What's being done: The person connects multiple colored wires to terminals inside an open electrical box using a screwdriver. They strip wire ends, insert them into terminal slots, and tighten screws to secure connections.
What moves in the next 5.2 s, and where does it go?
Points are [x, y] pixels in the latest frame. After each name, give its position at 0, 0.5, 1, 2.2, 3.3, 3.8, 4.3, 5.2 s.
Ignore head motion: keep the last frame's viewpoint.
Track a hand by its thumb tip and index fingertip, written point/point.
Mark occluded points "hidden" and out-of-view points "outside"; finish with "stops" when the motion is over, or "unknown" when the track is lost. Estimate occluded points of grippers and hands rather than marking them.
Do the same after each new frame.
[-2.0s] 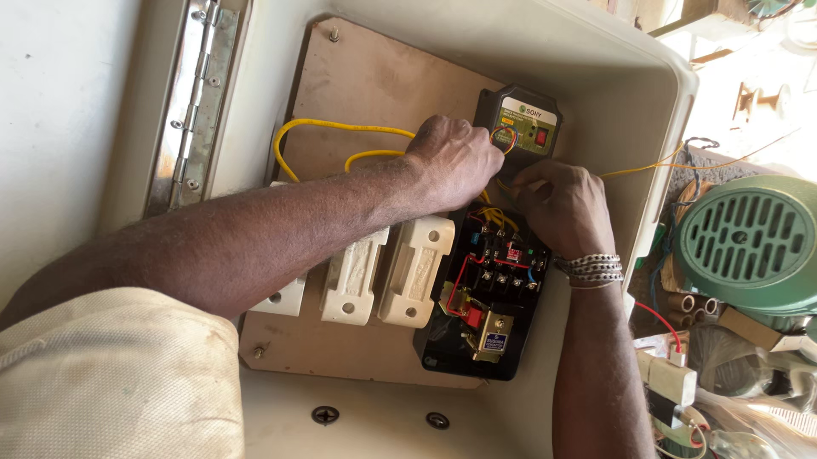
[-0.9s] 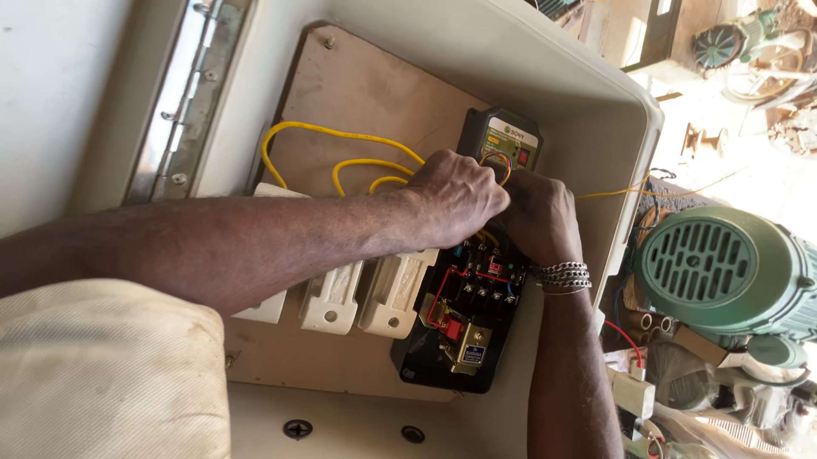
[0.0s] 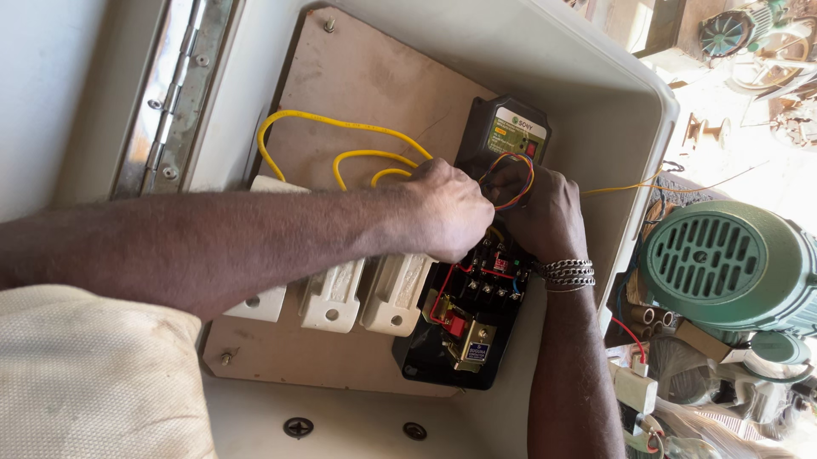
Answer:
right hand: [498, 191]/[501, 183] [497, 189]/[504, 180] [500, 189]/[503, 181] [493, 192]/[499, 184] [489, 196]/[493, 187] [487, 201]/[488, 189] [485, 203]/[487, 193] [489, 195]/[490, 187]

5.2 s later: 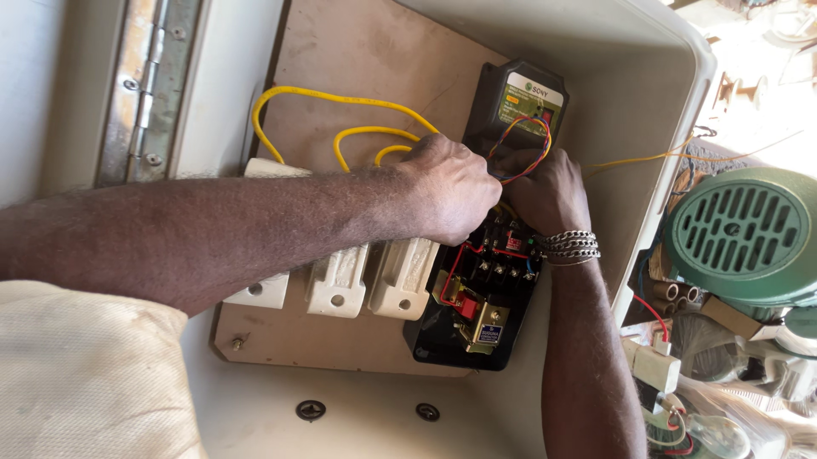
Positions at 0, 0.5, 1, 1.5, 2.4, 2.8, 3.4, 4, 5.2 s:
left hand: [452, 216]/[451, 205] [452, 216]/[454, 205] [452, 218]/[454, 205] [451, 221]/[452, 207] [450, 222]/[451, 205] [451, 230]/[450, 208] [454, 224]/[454, 208] [451, 219]/[457, 201] [499, 185]/[490, 180]
right hand: [500, 171]/[502, 163] [500, 183]/[496, 170] [496, 178]/[495, 164] [507, 182]/[505, 170] [498, 180]/[501, 169] [495, 176]/[498, 164] [496, 181]/[495, 169] [499, 180]/[497, 170] [590, 273]/[603, 268]

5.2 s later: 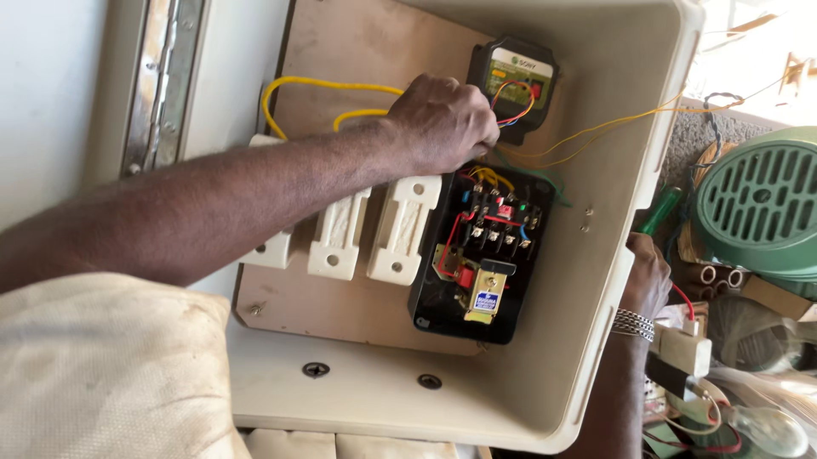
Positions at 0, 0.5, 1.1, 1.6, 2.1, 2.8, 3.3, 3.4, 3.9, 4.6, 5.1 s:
bunch of thin multicolored wires: [523, 110] [508, 113] [506, 111] [511, 110] [511, 127] [506, 134] [511, 116] [511, 116] [516, 114] [499, 108] [500, 108]
red-handled screwdriver with yellow shaft: hidden [758, 308] [613, 179] [624, 201] [623, 206] [557, 202] [716, 252] [761, 280] hidden hidden hidden
left hand: [482, 151]/[474, 148] [470, 143]/[448, 148] [472, 169]/[456, 152] [461, 152]/[458, 162] [459, 170]/[458, 172] [448, 172]/[450, 175] [466, 144]/[463, 141] [468, 144]/[457, 140] [457, 138]/[462, 157] [445, 138]/[462, 134] [467, 122]/[451, 120]
right hand: [603, 249]/[618, 243] [744, 261]/[789, 260] [598, 184]/[685, 159] [613, 191]/[704, 171] [616, 206]/[732, 203] [559, 194]/[636, 185] [667, 194]/[720, 188] [707, 210]/[735, 201] [697, 208]/[709, 197] [494, 186]/[484, 175] [484, 191]/[491, 197]

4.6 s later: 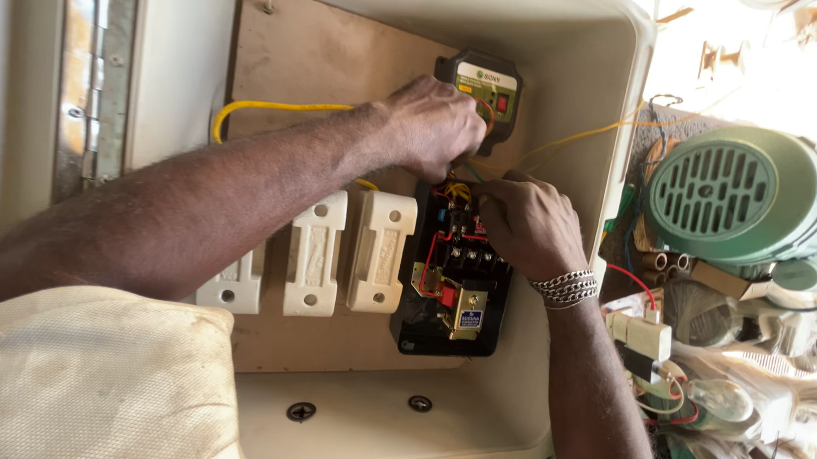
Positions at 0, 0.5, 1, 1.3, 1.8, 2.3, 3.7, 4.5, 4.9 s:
bunch of thin multicolored wires: [489, 122] [490, 123] [475, 150] [501, 132] [502, 132] [491, 141] [497, 128] [497, 126] [491, 123]
left hand: [434, 151]/[451, 147] [455, 135]/[439, 134] [478, 131]/[463, 151] [449, 146]/[435, 160] [443, 150]/[454, 151] [492, 123]/[492, 119] [452, 147]/[445, 148] [467, 168]/[466, 163] [452, 158]/[469, 156]
right hand: [490, 201]/[478, 188] [481, 206]/[485, 211] [483, 200]/[488, 206] [482, 197]/[486, 203] [481, 196]/[483, 199] [506, 167]/[533, 145] [498, 178]/[490, 161] [484, 168]/[491, 170] [485, 168]/[489, 170]

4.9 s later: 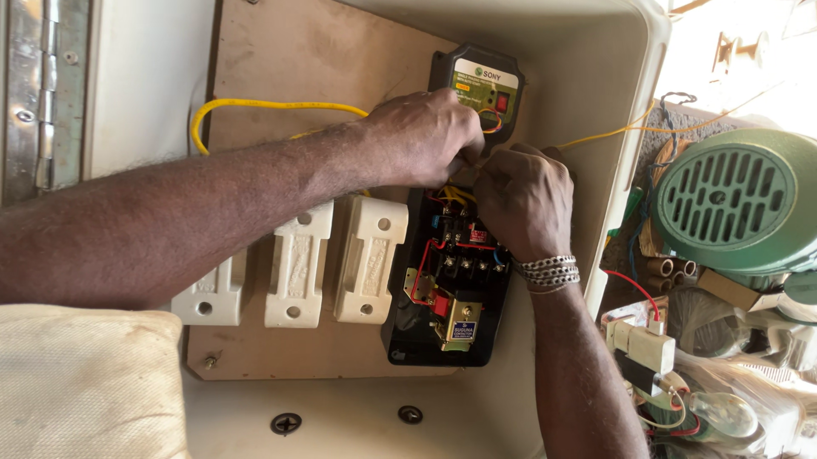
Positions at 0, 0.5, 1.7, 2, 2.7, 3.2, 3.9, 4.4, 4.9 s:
left hand: [450, 164]/[469, 162] [446, 153]/[445, 149] [454, 153]/[440, 153] [462, 155]/[449, 163] [467, 163]/[459, 165] [459, 172]/[462, 171] [456, 175]/[460, 171] [448, 170]/[460, 170] [466, 181]/[470, 181]
right hand: [485, 176]/[489, 178] [492, 154]/[512, 156] [487, 160]/[509, 155] [497, 195]/[488, 180] [487, 216]/[469, 203] [470, 210]/[450, 205] [477, 213]/[459, 206] [470, 202]/[456, 195] [491, 216]/[480, 205]

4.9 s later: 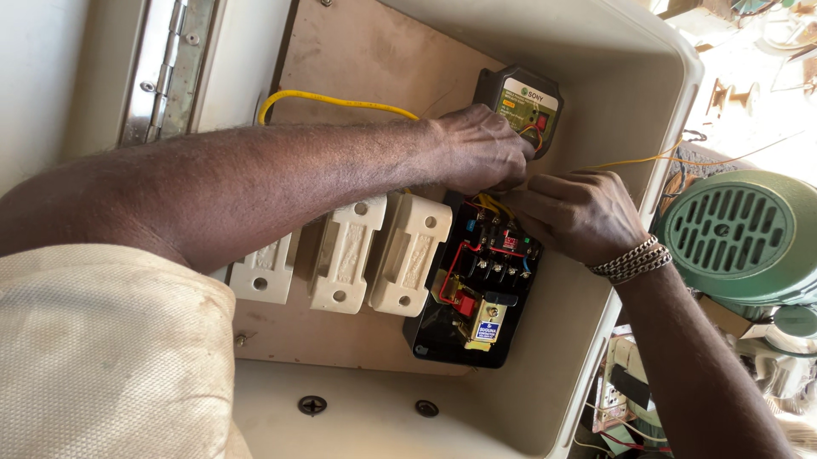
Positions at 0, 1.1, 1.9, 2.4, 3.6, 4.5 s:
bunch of thin multicolored wires: [535, 143] [533, 144] [534, 143] [533, 147] [532, 146] [536, 159]
left hand: [494, 183]/[497, 184] [494, 179]/[496, 183] [488, 179]/[492, 180] [490, 180]/[492, 180] [490, 179]/[491, 183] [534, 191]/[531, 194]
right hand: [520, 215]/[512, 204] [512, 211]/[485, 203] [507, 212]/[493, 207] [504, 212]/[491, 200] [500, 212]/[488, 206] [556, 193]/[564, 191]

